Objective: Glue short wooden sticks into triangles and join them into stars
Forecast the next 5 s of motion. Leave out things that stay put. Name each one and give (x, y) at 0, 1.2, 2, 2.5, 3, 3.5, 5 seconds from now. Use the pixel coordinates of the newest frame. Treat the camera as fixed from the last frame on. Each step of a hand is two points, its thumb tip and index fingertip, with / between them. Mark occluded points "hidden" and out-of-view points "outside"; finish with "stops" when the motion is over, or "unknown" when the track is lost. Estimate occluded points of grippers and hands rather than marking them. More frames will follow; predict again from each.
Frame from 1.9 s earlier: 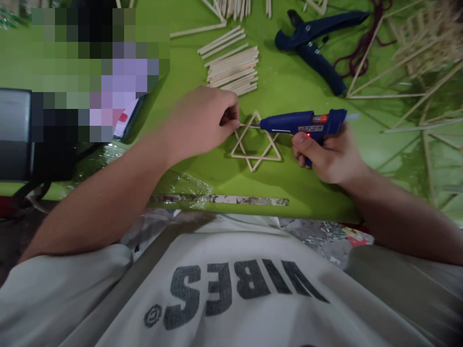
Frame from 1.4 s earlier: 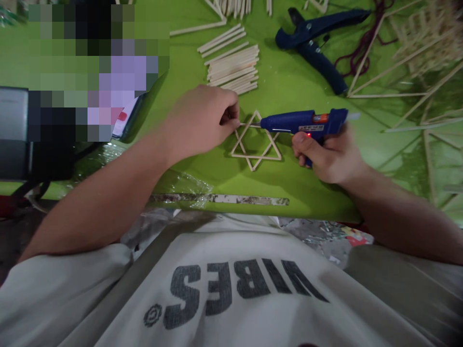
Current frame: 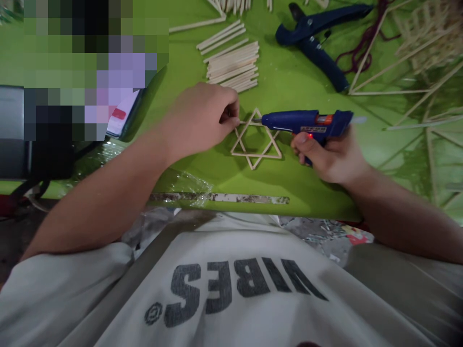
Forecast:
blue hot glue gun: (313, 124) (344, 113) (340, 123) (339, 128) (337, 131) (336, 131) (336, 136)
left hand: (244, 118)/(237, 125) (244, 121)/(238, 123) (228, 127)/(228, 126) (226, 123)/(226, 124) stops
right hand: (290, 137)/(293, 144) (328, 129)/(313, 134) unknown

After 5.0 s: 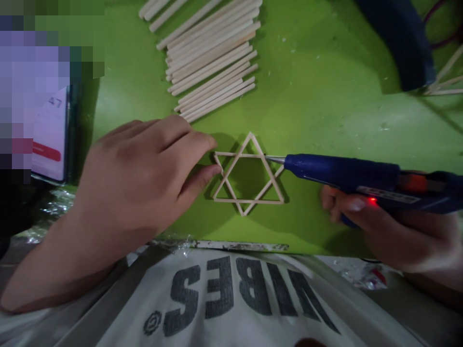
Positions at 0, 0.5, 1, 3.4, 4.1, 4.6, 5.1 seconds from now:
blue hot glue gun: (375, 183) (375, 182) (376, 181) outside (446, 191) (410, 194) (404, 188)
left hand: (206, 156)/(207, 150) (206, 157)/(207, 150) (223, 193)/(221, 184) (210, 173)/(219, 160) (205, 153)/(214, 152) (216, 164)/(214, 161) (207, 162)/(210, 162)

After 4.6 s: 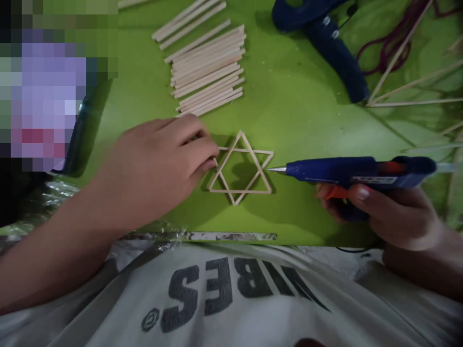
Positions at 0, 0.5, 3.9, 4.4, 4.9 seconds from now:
blue hot glue gun: (362, 175) (360, 174) hidden hidden (352, 184)
right hand: (341, 189)/(326, 196) (338, 194)/(334, 199) unknown

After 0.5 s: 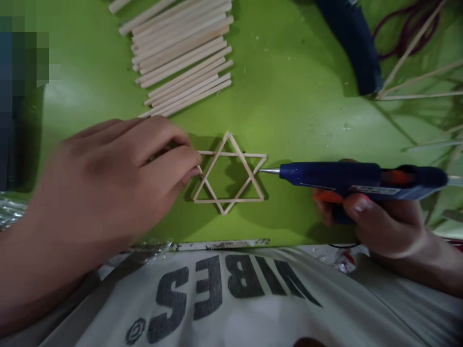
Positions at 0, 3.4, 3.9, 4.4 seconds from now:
blue hot glue gun: (362, 181) hidden hidden (352, 190)

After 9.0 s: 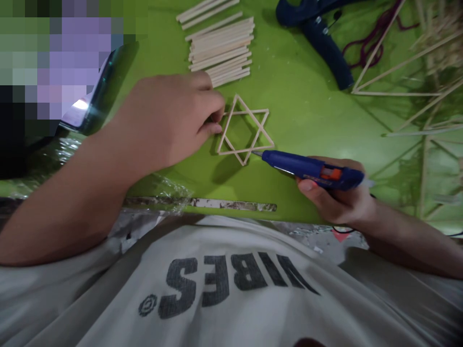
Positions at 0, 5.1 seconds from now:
left hand: (215, 123)/(209, 122) (206, 130)/(205, 127)

